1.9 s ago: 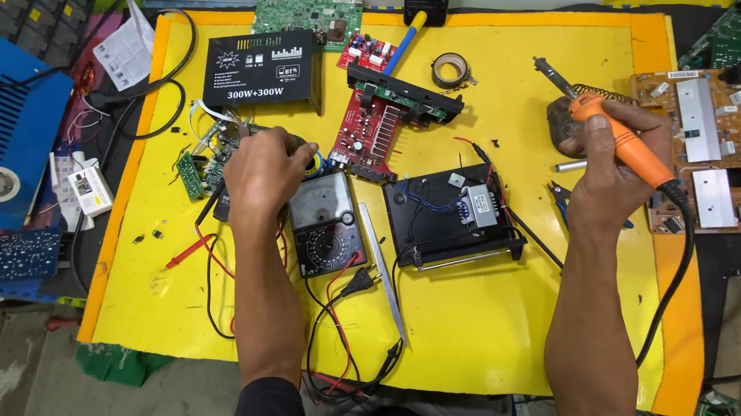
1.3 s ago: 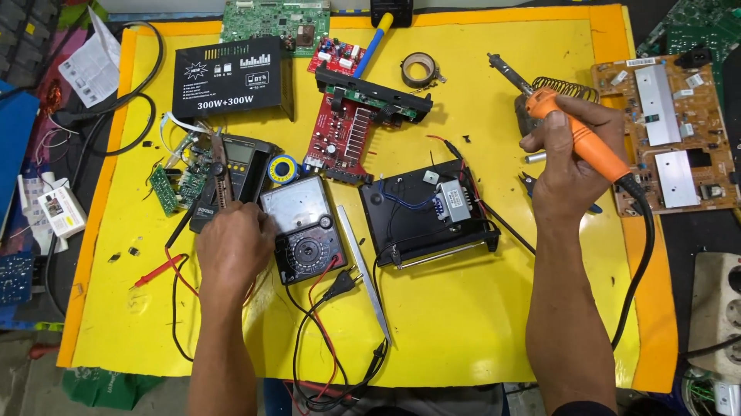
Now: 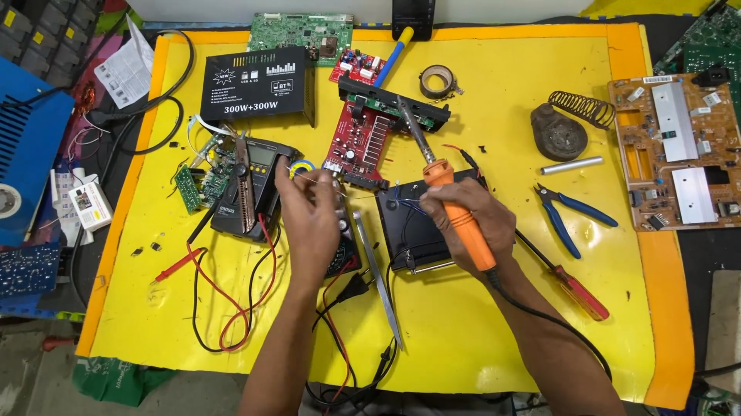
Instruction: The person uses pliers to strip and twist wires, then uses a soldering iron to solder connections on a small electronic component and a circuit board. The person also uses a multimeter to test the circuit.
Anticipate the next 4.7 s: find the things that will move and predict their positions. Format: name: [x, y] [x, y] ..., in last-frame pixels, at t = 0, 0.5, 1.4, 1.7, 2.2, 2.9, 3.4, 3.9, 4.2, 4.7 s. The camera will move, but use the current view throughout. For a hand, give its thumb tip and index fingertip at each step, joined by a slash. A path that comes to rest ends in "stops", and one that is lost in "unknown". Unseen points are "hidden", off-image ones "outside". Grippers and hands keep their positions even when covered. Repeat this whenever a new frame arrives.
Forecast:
orange soldering iron: [453, 202] [502, 174] [591, 136] [592, 141] [579, 151] stops
thin solder wire: [393, 206] [445, 175] [369, 205] [373, 209] stops
left hand: [325, 178]/[288, 157] [430, 187]/[438, 179] [444, 164]/[434, 174] [438, 172]/[435, 179] stops
right hand: [428, 201]/[432, 188] [469, 172]/[489, 156] [569, 129]/[584, 119] [580, 129]/[582, 135] [570, 142]/[569, 148] [566, 144]/[567, 148] stops

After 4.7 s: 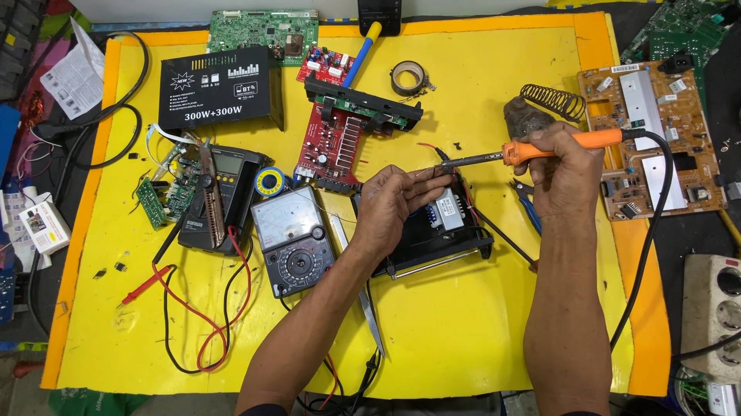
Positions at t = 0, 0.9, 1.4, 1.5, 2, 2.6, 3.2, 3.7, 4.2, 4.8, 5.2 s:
orange soldering iron: [549, 148] [548, 148] [549, 148] [554, 147] [539, 139] [483, 138] [482, 131] [482, 132] [478, 137] stops
thin solder wire: [347, 221] [347, 221] [348, 221] [348, 220] [345, 218] [337, 221] [326, 196] hidden hidden hidden [277, 222]
red circuit board with black front panel: [338, 134] [338, 134] [338, 134] [338, 134] [338, 134] [338, 134] [338, 134] [338, 134] [340, 132] [353, 142] [359, 143]
left hand: [416, 176]/[412, 178] [416, 177]/[413, 177] [417, 176]/[413, 178] [415, 176]/[412, 178] [412, 172]/[410, 178] [398, 171]/[394, 178] [376, 157]/[379, 165] [382, 161]/[372, 157] [378, 108]/[391, 89] [397, 141]/[406, 123] [367, 153]/[316, 122]
right hand: [536, 141]/[539, 143] [537, 141]/[538, 142] [534, 139]/[538, 141] [541, 136]/[543, 138] [501, 130]/[511, 116] [463, 152]/[463, 123] [456, 161]/[465, 118] [457, 163]/[463, 120] [465, 165]/[461, 126] [474, 172]/[469, 128] [472, 170]/[464, 126]

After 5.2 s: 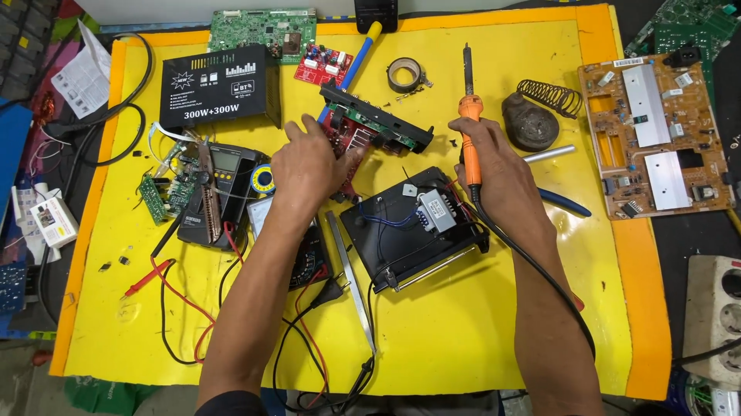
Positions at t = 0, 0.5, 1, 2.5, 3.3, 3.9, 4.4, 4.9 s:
orange soldering iron: [471, 138] [468, 141] [469, 141] [467, 134] [463, 141] [533, 173] [511, 196] [497, 193]
red circuit board with black front panel: [351, 141] [344, 132] [365, 176] stops
left hand: [358, 152]/[308, 121] [351, 157]/[310, 131] [396, 190]/[324, 165] [416, 179]/[419, 175] [420, 170]/[422, 166] [420, 179]/[419, 178] stops
right hand: [462, 168]/[452, 124] [462, 172]/[449, 129] [459, 168]/[449, 128] [457, 162]/[452, 119] [448, 166]/[443, 132] [509, 172]/[519, 148] [492, 184]/[498, 171] [476, 188]/[479, 177]

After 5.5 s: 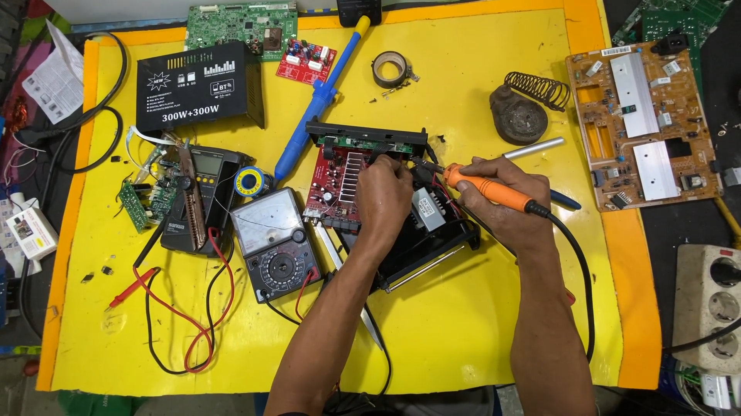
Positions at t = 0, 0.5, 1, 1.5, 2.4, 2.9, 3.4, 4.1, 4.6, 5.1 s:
orange soldering iron: [482, 187] [481, 188] [485, 187] [481, 188] [480, 189] [512, 191] [517, 165] [457, 139] [468, 142] [469, 143]
right hand: [462, 184]/[466, 173] [462, 183]/[465, 174] [466, 183]/[468, 172] [462, 183]/[464, 174] [462, 184]/[464, 174] [497, 176]/[496, 171] [493, 159]/[503, 142] [435, 167]/[442, 121] [441, 166]/[455, 122] [443, 166]/[456, 126]

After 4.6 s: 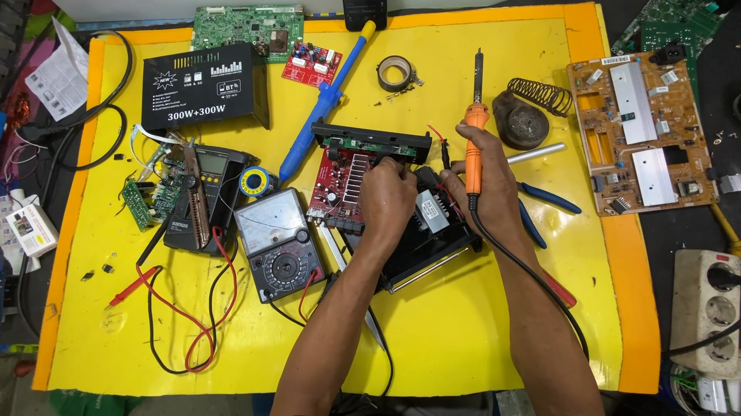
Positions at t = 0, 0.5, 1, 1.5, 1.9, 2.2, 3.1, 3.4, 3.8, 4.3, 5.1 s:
orange soldering iron: [474, 146] [475, 146] [477, 148] [470, 153] [468, 156] [508, 171] [510, 193] [499, 190] [495, 188] stops
left hand: [406, 174]/[405, 175] [407, 174]/[406, 176] [407, 175]/[405, 176] [425, 153]/[423, 166] [419, 167]/[418, 161] [408, 174]/[407, 159] [407, 169]/[404, 168] stops
right hand: [447, 168]/[462, 126] [448, 169]/[462, 130] [449, 176]/[463, 136] [448, 180]/[455, 139] [442, 181]/[451, 144] [491, 172]/[499, 141] [491, 175]/[494, 172] [485, 173]/[485, 168] [480, 171]/[480, 167] [479, 172]/[476, 166] [477, 170]/[475, 163]

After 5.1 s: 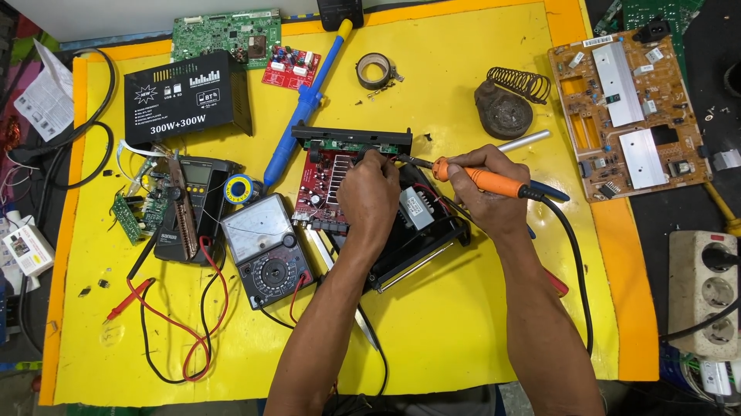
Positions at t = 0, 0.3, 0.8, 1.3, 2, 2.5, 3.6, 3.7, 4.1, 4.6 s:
orange soldering iron: [472, 177] [472, 177] [471, 177] [497, 185] [471, 180] [471, 180] [508, 194] [529, 200] [621, 187] [571, 124]
right hand: [455, 164]/[453, 157] [457, 164]/[453, 156] [455, 165]/[451, 156] [480, 166]/[481, 166] [454, 166]/[452, 159] [453, 166]/[450, 159] [492, 171]/[494, 170] [513, 176]/[513, 175] [624, 160]/[622, 169] [554, 103]/[557, 102]

